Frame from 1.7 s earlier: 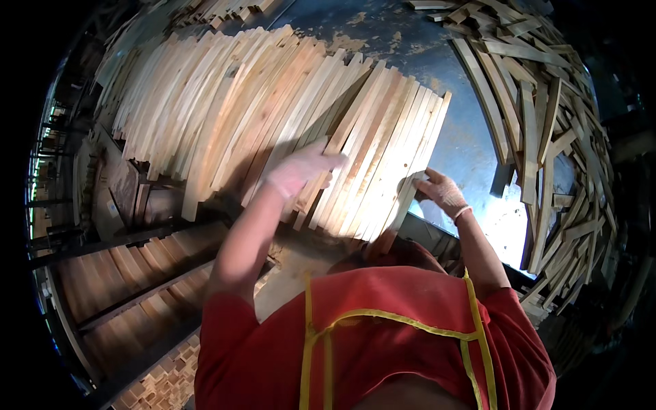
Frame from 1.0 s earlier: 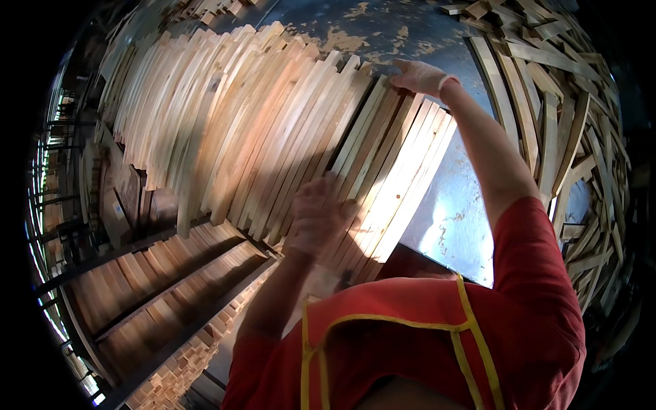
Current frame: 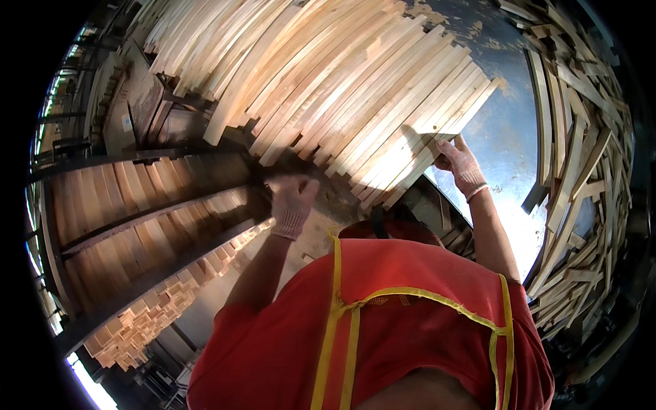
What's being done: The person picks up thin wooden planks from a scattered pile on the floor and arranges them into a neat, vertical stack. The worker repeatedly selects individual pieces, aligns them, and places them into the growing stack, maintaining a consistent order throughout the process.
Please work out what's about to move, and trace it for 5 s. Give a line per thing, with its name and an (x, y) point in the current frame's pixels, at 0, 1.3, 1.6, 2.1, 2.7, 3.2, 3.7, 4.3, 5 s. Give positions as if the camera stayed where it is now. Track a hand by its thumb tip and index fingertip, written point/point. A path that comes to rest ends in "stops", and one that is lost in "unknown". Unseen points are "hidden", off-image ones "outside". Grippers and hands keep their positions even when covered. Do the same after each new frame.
wide bundle of pale planks: (420, 138) (424, 123) (422, 122) (434, 116) (466, 24) outside outside stops
thin wooden plank: hidden hidden hidden hidden hidden hidden hidden (535, 155) (410, 77)
thin wooden plank: hidden hidden hidden hidden hidden hidden hidden (558, 146) (443, 106)
left hand: (316, 185)/(308, 179) (296, 138)/(286, 110) (307, 168)/(304, 164) (363, 152)/(347, 139) (440, 22)/(432, 18) outside (402, 17)/outside (476, 155)/(476, 134) (406, 115)/(396, 102)
right hand: (439, 142)/(442, 130) (434, 153)/(436, 146) (430, 151)/(436, 145) (467, 165)/(475, 153) (510, 46)/(508, 46) outside (554, 120)/(571, 129) (521, 171)/(546, 171) (435, 116)/(438, 113)

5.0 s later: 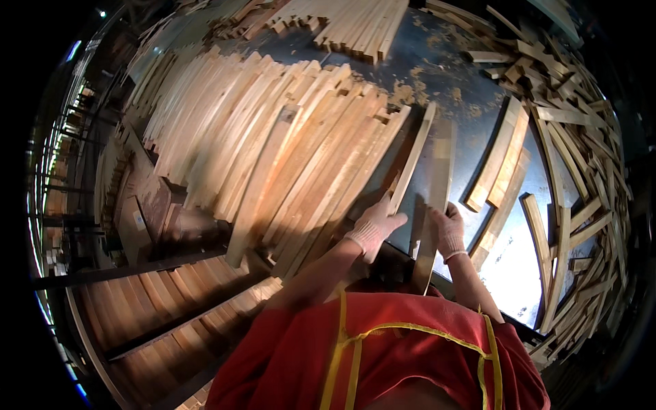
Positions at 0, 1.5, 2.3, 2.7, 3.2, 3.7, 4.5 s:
thin wooden plank: (404, 176) (445, 202) (389, 174) (464, 142) hidden hidden hidden
thin wooden plank: (437, 200) (477, 208) (384, 198) hidden hidden hidden hidden
pale wooden plank: hidden hidden hidden (510, 152) (510, 152) (507, 153) (462, 220)
pair of wooden planks: hidden hidden hidden hidden (544, 266) (537, 268) (465, 223)
left hand: (405, 218)/(394, 202) (441, 227)/(434, 209) (365, 196)/(357, 178) (434, 132)/(433, 121) (268, 164)/(270, 155) (491, 195)/(487, 162) (442, 269)/(444, 246)
right hand: (431, 209)/(434, 203) (466, 215)/(470, 199) (439, 91)/(431, 87) (472, 198)/(469, 186) (516, 264)/(528, 254) (538, 276)/(556, 273) (457, 231)/(460, 227)

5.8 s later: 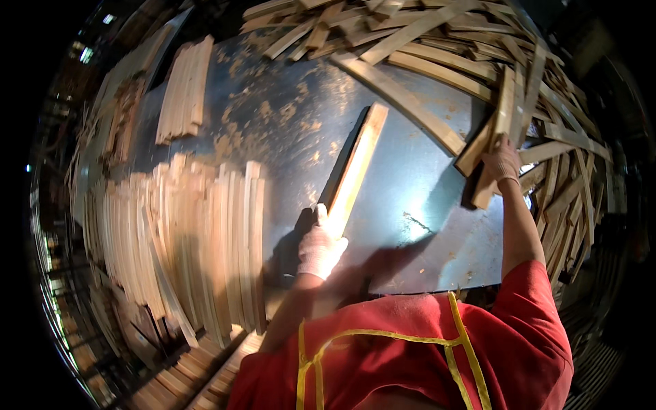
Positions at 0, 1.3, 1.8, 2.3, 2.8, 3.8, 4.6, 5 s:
pair of wooden planks: (346, 190) (262, 222) hidden hidden hidden hidden hidden hidden
orange-brown wooden plank: (501, 128) (401, 72) (274, 232) (266, 233) (169, 261) (176, 260) stops
curved wooden plank: (538, 153) (538, 153) (538, 153) (538, 153) (538, 153) (364, 222) (340, 189) (355, 215)
left hand: (343, 239)/(319, 207) (286, 240)/(257, 224) (297, 277)/(294, 258) (276, 298)/(262, 272) (181, 307)/(180, 299) (336, 271)/(323, 247) (352, 253)/(333, 222) (363, 251)/(345, 238)
right hand: (485, 156)/(501, 136) (392, 166)/(387, 156) (411, 172)/(424, 144) (407, 213)/(420, 186) (375, 228)/(373, 202) (385, 222)/(363, 196) (405, 212)/(396, 188) (380, 267)/(375, 244)

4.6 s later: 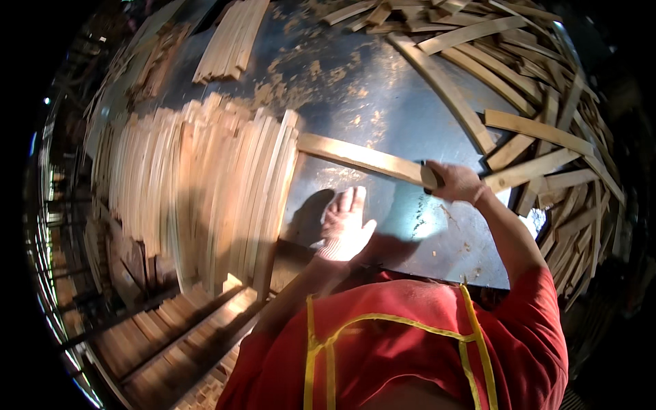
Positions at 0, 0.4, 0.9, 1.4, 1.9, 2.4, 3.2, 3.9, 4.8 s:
curved wooden plank: (369, 160) (379, 187) (308, 200) (291, 215) (291, 215) (291, 215) hidden hidden hidden
long wooden plank: (446, 90) (446, 90) (446, 90) (446, 90) (391, 105) (307, 230) (246, 242) hidden hidden
curved wooden plank: (539, 129) (539, 129) (539, 129) (474, 108) (439, 91) (343, 200) (293, 179) (298, 195) hidden
flat wooden plank: hidden hidden hidden hidden hidden (459, 205) (459, 205) (472, 205) (327, 173)
flat wooden plank: hidden hidden hidden hidden hidden hidden hidden (531, 188) (503, 199)
left hand: (371, 222)/(359, 187) (385, 220)/(369, 205) (300, 234)/(286, 215) (358, 223)/(343, 193) (381, 159)/(372, 137) (310, 280)/(305, 272) (260, 282)/(265, 257) (234, 241)/(214, 222) (315, 211)/(296, 186)
right hand: (431, 192)/(426, 168) (399, 239)/(396, 217) (364, 214)/(367, 191) (444, 106)/(432, 81) (427, 91)/(434, 91) (328, 165)/(345, 166) (273, 177)/(274, 177) (442, 240)/(473, 227) (522, 169)/(526, 171)

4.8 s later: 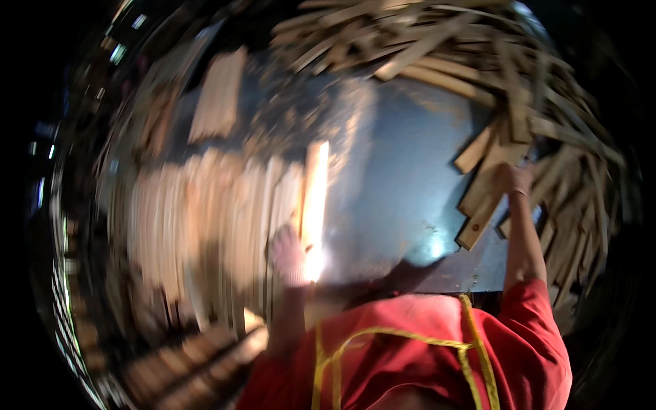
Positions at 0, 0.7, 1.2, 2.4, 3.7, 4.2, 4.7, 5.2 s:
flat wooden plank: (314, 210) (298, 231) hidden hidden hidden hidden hidden hidden
flat wooden plank: (490, 200) (322, 245) (294, 226) hidden hidden hidden hidden hidden
long tan wooden plank: hidden hidden (479, 92) (369, 219) (351, 227) (320, 230) hidden hidden
thin tan wooden plank: hidden hidden hidden (482, 135) (419, 199) (360, 231) (326, 214) (322, 215)
flat brown wooden plank: hidden hidden hidden hidden (466, 121) (466, 121) (466, 121) (442, 130)
left hand: (310, 246)/(288, 226) (305, 263)/(290, 242) (337, 257)/(327, 228) (314, 286)/(297, 268) (374, 269)/(355, 244) (344, 293)/(341, 264) (330, 264)/(309, 244) (324, 268)/(303, 247)
right hand: (503, 164)/(510, 165) (324, 234)/(325, 237) (466, 130)/(487, 116) (394, 202)/(389, 200) (414, 175)/(414, 188) (353, 233)/(368, 222) (331, 243)/(328, 225) (484, 141)/(484, 102)

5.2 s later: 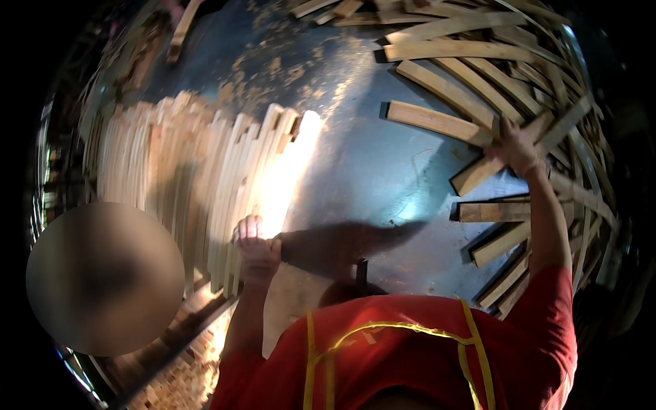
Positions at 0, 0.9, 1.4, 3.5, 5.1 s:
flat brown wooden plank: (446, 124) (297, 208) (303, 204) hidden hidden
brown wooden plank: hidden (514, 239) (491, 218) hidden hidden
bundle of pale planks: hidden hidden hidden (288, 201) (343, 208)
left hand: (279, 241)/(260, 218) (291, 253)/(281, 230) (373, 263)/(378, 231) (296, 261)/(286, 244) (322, 206)/(299, 199)
right hand: (488, 153)/(503, 113) (321, 244)/(327, 209) (459, 230)/(480, 211) (408, 126)/(405, 89) (369, 195)/(372, 181)

